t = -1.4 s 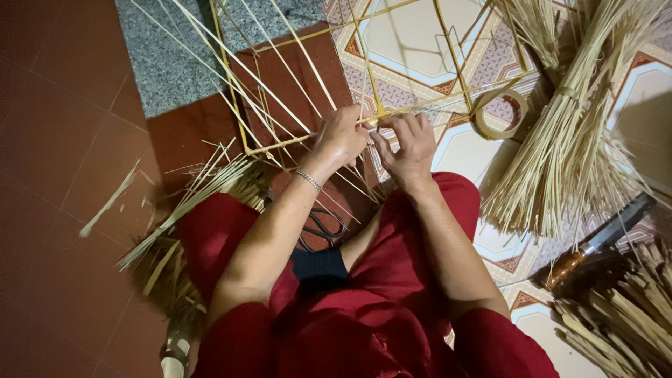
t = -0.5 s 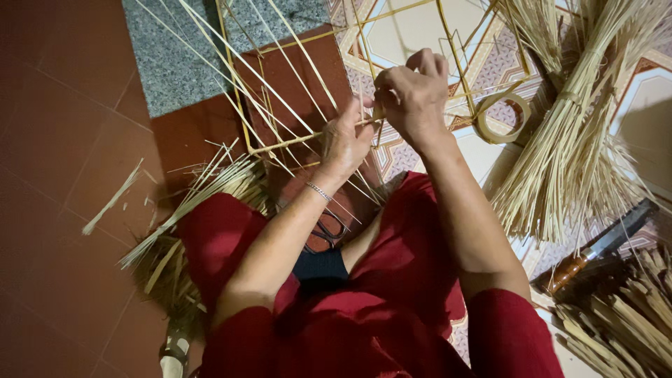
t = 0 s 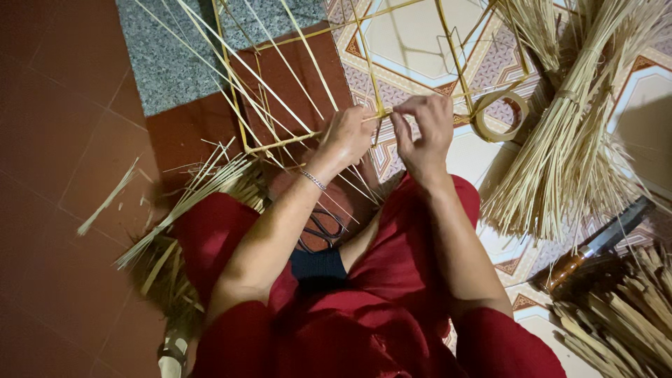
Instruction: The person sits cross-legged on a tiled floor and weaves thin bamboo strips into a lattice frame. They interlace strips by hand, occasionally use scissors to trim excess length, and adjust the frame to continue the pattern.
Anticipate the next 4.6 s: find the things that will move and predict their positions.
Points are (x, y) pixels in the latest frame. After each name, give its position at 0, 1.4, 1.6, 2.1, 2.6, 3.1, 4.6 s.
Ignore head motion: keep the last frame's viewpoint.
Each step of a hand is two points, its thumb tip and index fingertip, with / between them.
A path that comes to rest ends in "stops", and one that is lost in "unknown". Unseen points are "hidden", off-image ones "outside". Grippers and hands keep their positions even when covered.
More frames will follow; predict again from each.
yellow wire basket frame with bamboo ribs: (362, 58) (362, 53) (362, 53) (351, 55) (359, 54) (354, 57) (349, 64)
left hand: (373, 119)/(373, 129) (370, 127)/(378, 114) (373, 126)/(387, 112) (362, 126)/(371, 122) (366, 130)/(370, 110) (361, 129)/(387, 114) (369, 125)/(377, 121)
right hand: (393, 113)/(400, 110) (397, 94)/(405, 95) (398, 94)/(405, 92) (373, 144)/(386, 126) (397, 117)/(407, 119) (411, 113)/(418, 108) (518, 194)/(519, 201)

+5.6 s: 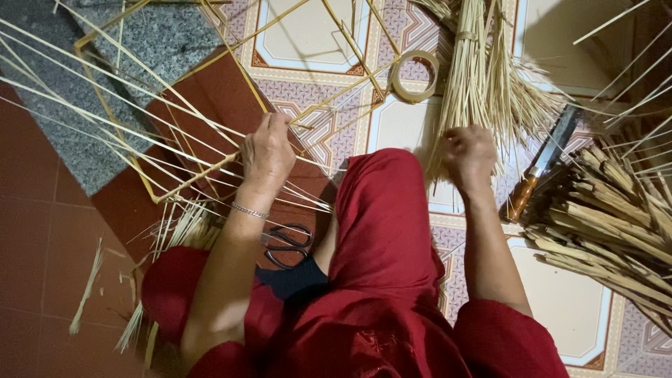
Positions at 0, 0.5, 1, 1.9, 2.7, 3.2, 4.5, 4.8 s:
thin pale bamboo strip: hidden hidden (440, 130) (385, 174) (377, 205) (23, 209) (255, 80) (257, 85)
left hand: (280, 126)/(286, 120) (280, 127)/(286, 121) (281, 129)/(287, 122) (364, 187)/(353, 197) (332, 268)/(325, 273) (157, 214)/(159, 205) (266, 105)/(261, 103) (270, 106)/(268, 111)
right hand: (448, 138)/(447, 133) (447, 146)/(452, 149) (432, 163)/(433, 169) (339, 240)/(342, 241) (451, 123)/(462, 109) (406, 113)/(411, 106) (301, 129)/(303, 128) (300, 123)/(300, 127)

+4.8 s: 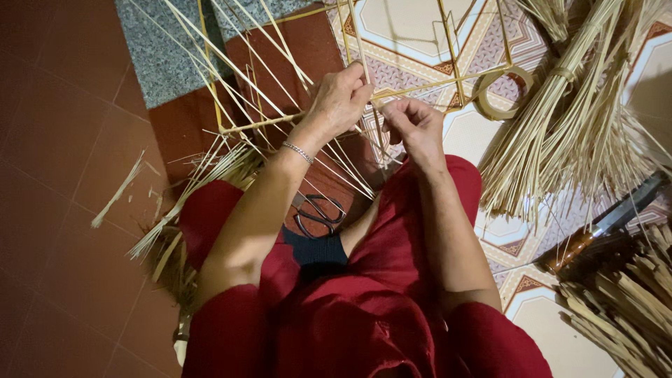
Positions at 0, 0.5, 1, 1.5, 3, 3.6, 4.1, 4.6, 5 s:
yellow wire basket frame with bamboo ribs: (348, 44) (346, 48) (356, 58) (354, 54) (377, 64) (362, 67) (341, 75) stops
thin pale bamboo strip: (363, 58) (363, 67) (371, 75) (371, 67) (375, 66) (377, 114) (366, 62) (359, 64) (355, 63)
left hand: (369, 82)/(363, 87) (376, 96)/(373, 84) (376, 93)/(372, 80) (378, 87)/(373, 78) (378, 76)/(378, 75) (374, 67)/(378, 45) (162, 150)/(165, 143) (249, 212)/(247, 205) (230, 197)/(230, 190)
right hand: (390, 109)/(387, 113) (406, 84)/(396, 100) (374, 108)/(374, 107) (374, 111)/(376, 112) (384, 96)/(382, 94) (381, 90)/(384, 93) (392, 86)/(394, 98) (403, 77)/(407, 95) (401, 79)/(403, 92)

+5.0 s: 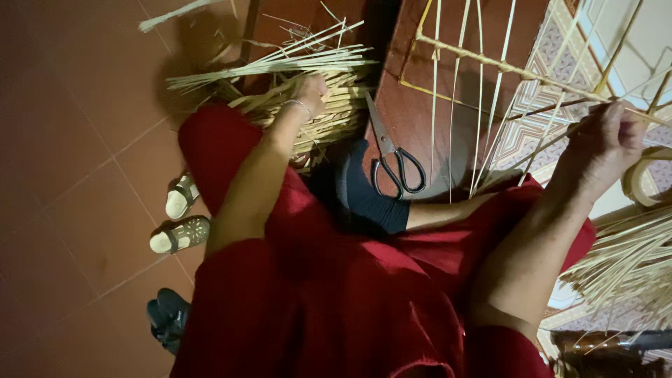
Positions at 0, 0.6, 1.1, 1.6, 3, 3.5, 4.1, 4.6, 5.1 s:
yellow wire basket frame with bamboo ribs: (554, 55) (584, 43) (620, 40) (609, 49) (635, 28) (631, 25) (623, 26) (615, 24) (617, 22)
thin pale bamboo strip: (583, 55) (585, 52) (667, 55) (649, 59) (664, 46) (669, 41) (648, 36) (640, 33) (640, 31)
flat tan binding strip: hidden (320, 90) (523, 201) (497, 215) (584, 209) (574, 217) (481, 188) (494, 180) (469, 180)
left hand: (319, 102)/(323, 95) (416, 80)/(418, 75) (500, 309)/(497, 300) (426, 169)/(426, 175) (594, 80)/(609, 69) (604, 106)/(596, 103) (598, 107)/(590, 106) (591, 106)/(580, 103) (593, 107)/(587, 103)
right hand: (620, 105)/(606, 120) (619, 99)/(610, 112) (619, 98)/(599, 109) (622, 89)/(598, 102) (609, 114)/(602, 136) (647, 133)/(606, 127) (532, 153)/(510, 145) (556, 114)/(543, 122) (545, 124)/(534, 122)

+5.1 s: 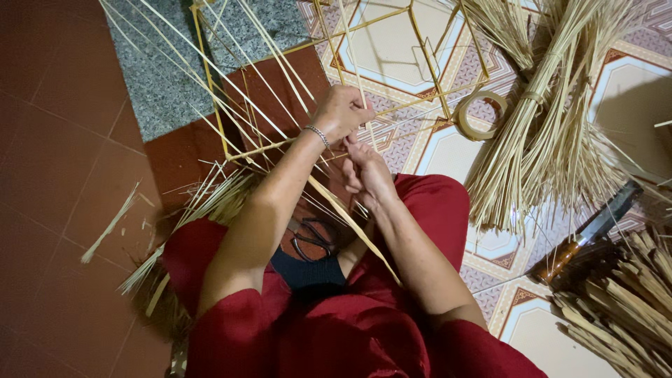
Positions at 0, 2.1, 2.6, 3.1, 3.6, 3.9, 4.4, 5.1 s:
thin pale bamboo strip: (354, 61) (357, 61) (351, 62) (355, 63) (354, 65) (353, 67) (357, 70) (363, 71)
flat tan binding strip: (341, 210) (395, 66) (401, 110) (409, 116) (385, 65) (397, 58) (400, 71) (398, 71)
left hand: (373, 113)/(370, 113) (373, 118)/(380, 109) (370, 120)/(373, 119) (370, 120)/(375, 119) (372, 122)/(373, 120) (365, 129)/(373, 114) (370, 129)/(373, 114) (373, 125)/(373, 116)
right hand: (354, 143)/(346, 146) outside (422, 76)/(430, 88) (436, 142)/(432, 133) (396, 126)/(391, 121) (378, 128)/(379, 125) (374, 144)/(376, 140) (374, 134)/(377, 126)

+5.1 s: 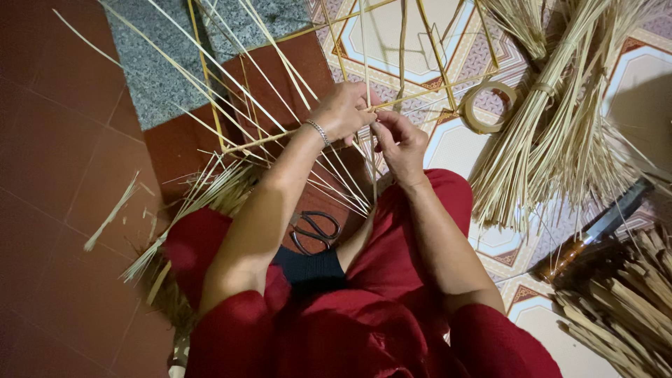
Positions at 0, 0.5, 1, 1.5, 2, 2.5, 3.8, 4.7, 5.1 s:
flat tan binding strip: (402, 58) (404, 57) (405, 58) (403, 59) (403, 61) (403, 60) (407, 70) (406, 48) (413, 88)
left hand: (375, 116)/(375, 106) (369, 118)/(377, 104) (369, 123)/(376, 108) (363, 121)/(377, 108) (367, 111)/(376, 108) (373, 117)/(376, 111) (371, 105)/(367, 97) (364, 113)/(370, 92) (365, 114)/(374, 109)
right hand: (376, 125)/(379, 116) (382, 110)/(387, 112) (377, 121)/(383, 110) (375, 117)/(380, 114) (375, 119)/(381, 124) (378, 114)/(385, 115) (377, 146)/(375, 137) (376, 75)/(383, 76) (413, 80)/(426, 71)

